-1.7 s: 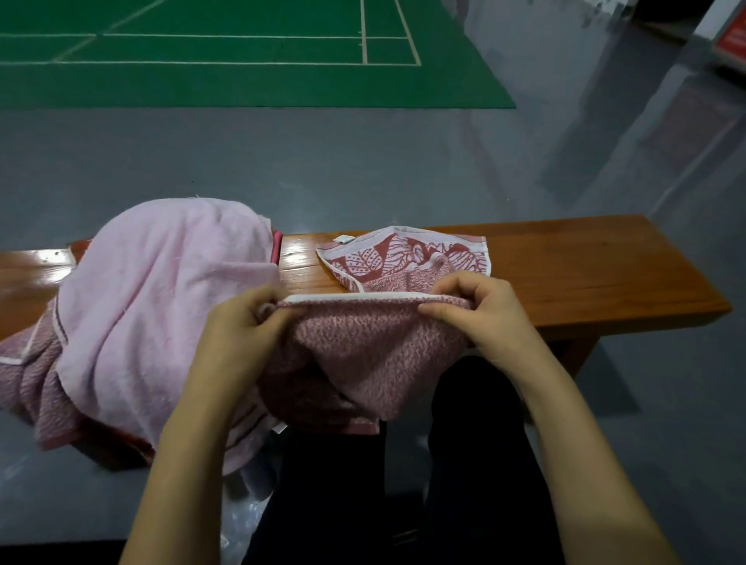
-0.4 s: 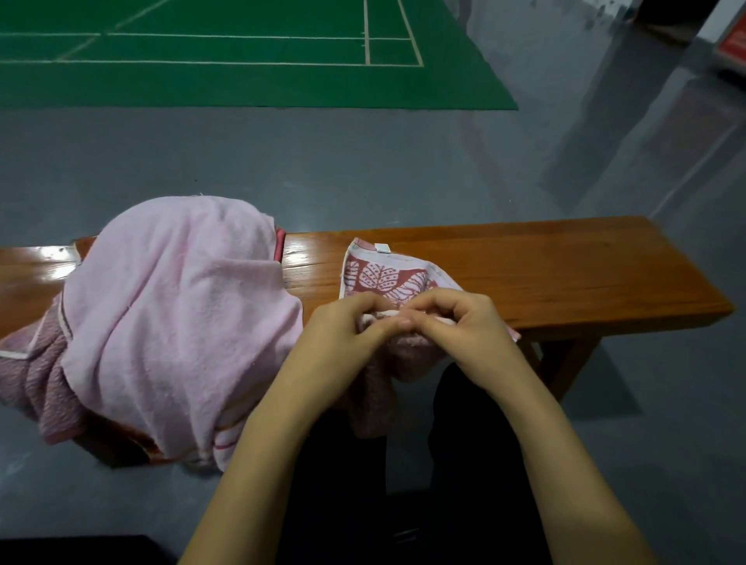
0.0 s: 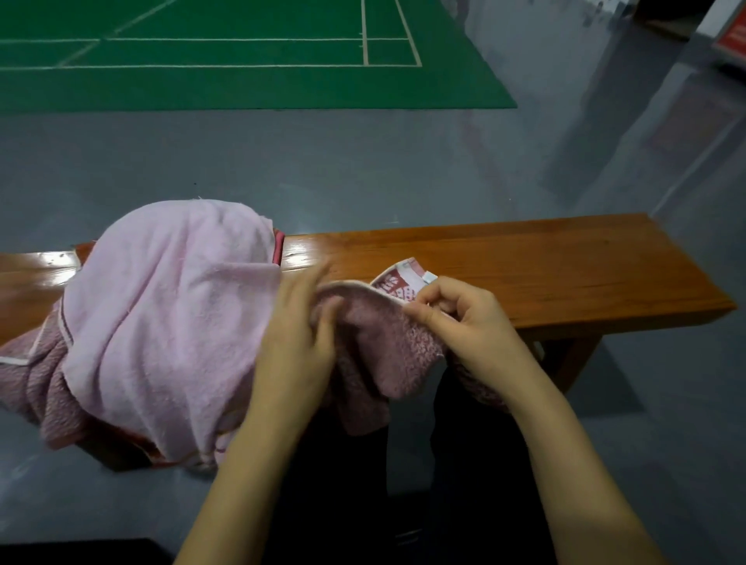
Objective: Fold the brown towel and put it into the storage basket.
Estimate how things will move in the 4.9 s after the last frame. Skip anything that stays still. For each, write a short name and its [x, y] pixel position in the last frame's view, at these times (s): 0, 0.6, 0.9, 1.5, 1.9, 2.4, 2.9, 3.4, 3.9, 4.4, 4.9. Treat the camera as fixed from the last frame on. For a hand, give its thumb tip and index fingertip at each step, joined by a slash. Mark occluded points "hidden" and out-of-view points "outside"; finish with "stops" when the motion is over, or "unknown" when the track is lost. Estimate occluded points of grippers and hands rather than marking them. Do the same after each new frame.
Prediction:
reddish-brown speckled towel with leaf border: [379, 344] [371, 352] [382, 356] [369, 360] [365, 350] [398, 353] [403, 355] [400, 364] [416, 381] [409, 368] [414, 326]
left hand: [336, 297]/[338, 263] [353, 308]/[344, 321] [385, 327]/[377, 266] [358, 309]/[356, 323] [318, 300]/[322, 288] [394, 313]/[401, 301] [406, 298]/[403, 304] [369, 371]/[339, 377] [347, 377]/[300, 375] [291, 320]/[292, 310] [289, 254]/[285, 258]
right hand: [397, 306]/[411, 318] [390, 331]/[402, 335] [392, 310]/[396, 321] [386, 341]/[389, 341] [424, 299]/[420, 313] [422, 294]/[400, 294] [415, 299]/[392, 301] [499, 292]/[479, 304] [553, 304]/[533, 314] [553, 300]/[539, 298] [586, 248]/[565, 254]

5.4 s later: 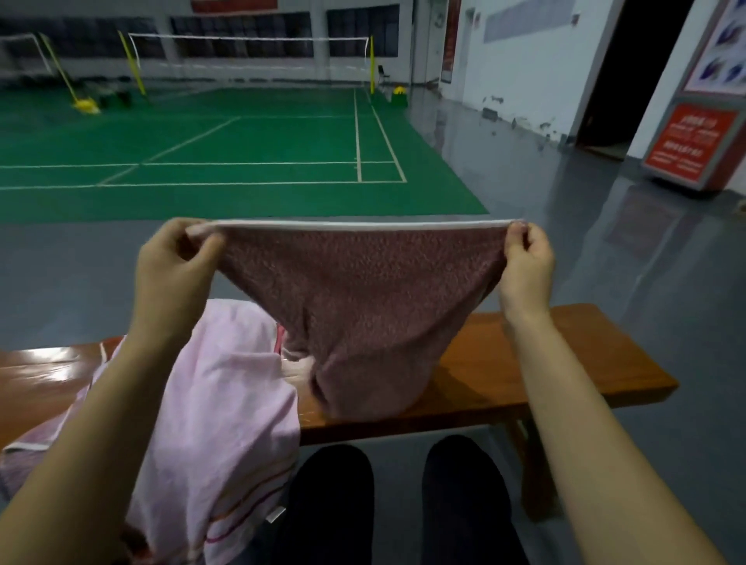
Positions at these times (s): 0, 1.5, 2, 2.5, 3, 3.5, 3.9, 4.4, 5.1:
reddish-brown speckled towel with leaf border: [367, 312] [383, 370] [394, 373] [386, 376] [388, 379] [388, 363] stops
left hand: [221, 232]/[227, 237] [291, 432]/[297, 430] [333, 404]/[335, 396] [327, 407]/[333, 382] [292, 367]/[301, 365] [315, 332]/[310, 315] [322, 327]/[322, 321] [303, 301]/[300, 309] [308, 307]/[308, 309]
right hand: [515, 221]/[501, 242] [489, 387]/[480, 388] [329, 418]/[334, 385] [344, 402]/[342, 402] [338, 399]/[339, 401] [329, 352]/[327, 357] [333, 355]/[332, 360] [332, 365]/[332, 370] [327, 368]/[327, 368]

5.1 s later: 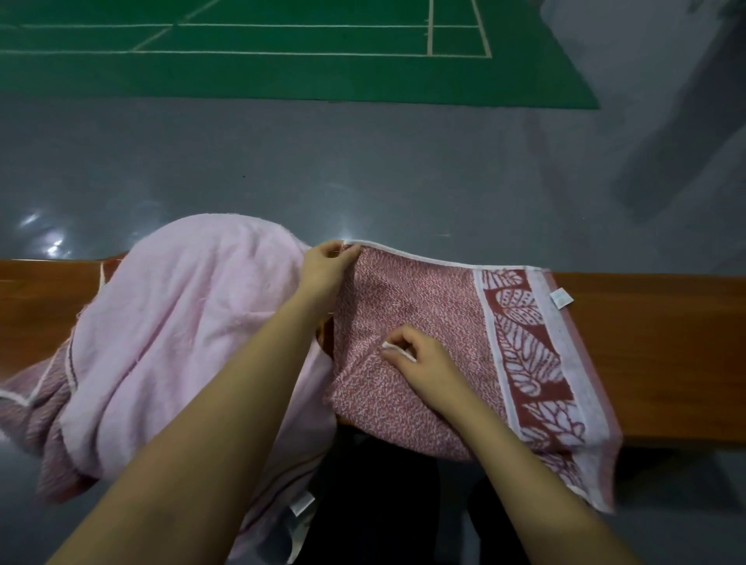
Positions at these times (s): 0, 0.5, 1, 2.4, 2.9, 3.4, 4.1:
reddish-brown speckled towel with leaf border: [466, 355] [506, 449] outside [618, 539] outside [606, 224] [449, 422]
left hand: [357, 247]/[358, 250] [447, 376]/[453, 380] [470, 486]/[491, 481] [411, 419]/[366, 405] [464, 421]/[473, 344] [397, 176]/[432, 196] [411, 431]/[410, 397]
right hand: [380, 347]/[381, 347] [458, 433]/[460, 439] [499, 493]/[506, 518] outside outside outside [506, 435]/[509, 427]

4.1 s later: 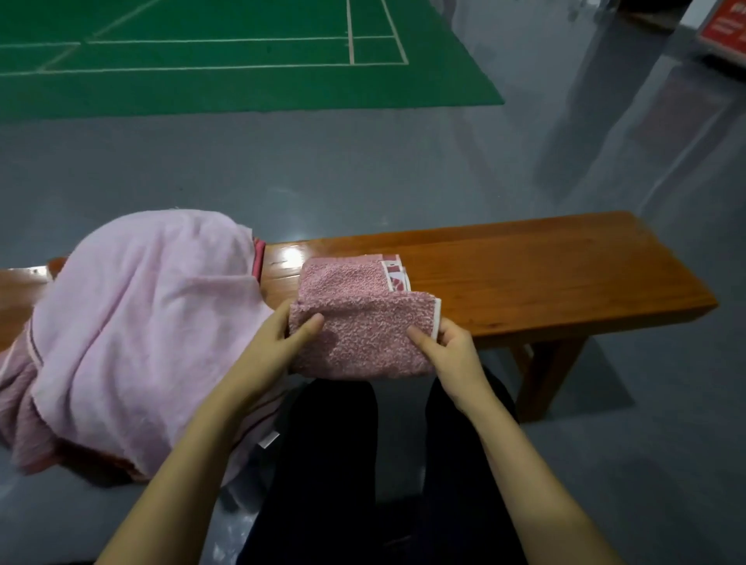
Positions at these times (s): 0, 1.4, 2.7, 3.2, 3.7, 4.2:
reddish-brown speckled towel with leaf border: [361, 320] [350, 298] outside outside outside outside
left hand: [329, 321]/[330, 306] [321, 283]/[289, 290] outside outside outside outside
right hand: [407, 328]/[406, 320] [369, 300]/[405, 296] outside outside outside outside

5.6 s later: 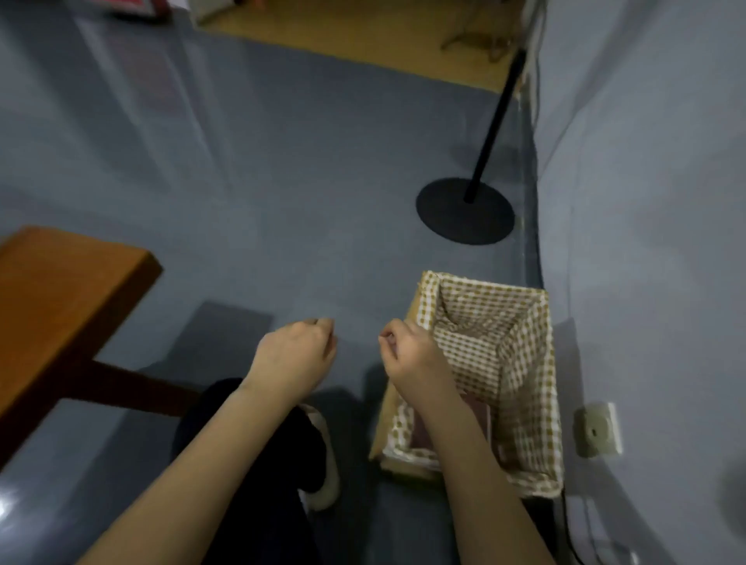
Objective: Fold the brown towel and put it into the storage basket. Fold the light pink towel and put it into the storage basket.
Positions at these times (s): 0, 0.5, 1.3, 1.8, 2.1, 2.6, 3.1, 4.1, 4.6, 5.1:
left hand: [336, 328]/[324, 332] outside unknown
right hand: [379, 333]/[385, 341] outside unknown

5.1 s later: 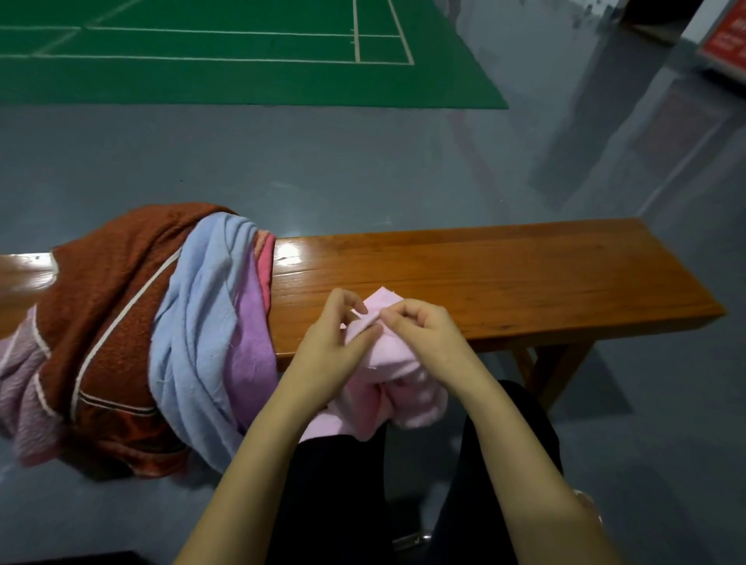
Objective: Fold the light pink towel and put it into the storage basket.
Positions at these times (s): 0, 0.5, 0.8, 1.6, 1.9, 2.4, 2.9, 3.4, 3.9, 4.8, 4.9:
light pink towel with stripes: [379, 373] [391, 377] [388, 372] [360, 356] [361, 372] [363, 356] [374, 366] [357, 352] [384, 357] [366, 365] [368, 365]
left hand: [381, 322]/[368, 311] [399, 324]/[387, 307] [378, 319]/[376, 325] [312, 301]/[309, 323] [366, 310]/[354, 317] [278, 319]/[277, 333] [372, 306]/[365, 268] [335, 286]/[329, 289] [380, 297]/[396, 298] [367, 308]/[353, 316] [353, 307]/[341, 317]
right hand: [380, 311]/[376, 321] [392, 309]/[382, 323] [382, 323]/[383, 318] [401, 295]/[399, 288] [368, 318]/[379, 331] [413, 294]/[429, 319] [379, 312]/[378, 287] [381, 321]/[396, 332] [374, 305]/[377, 301] [403, 309]/[396, 319] [411, 313]/[405, 323]

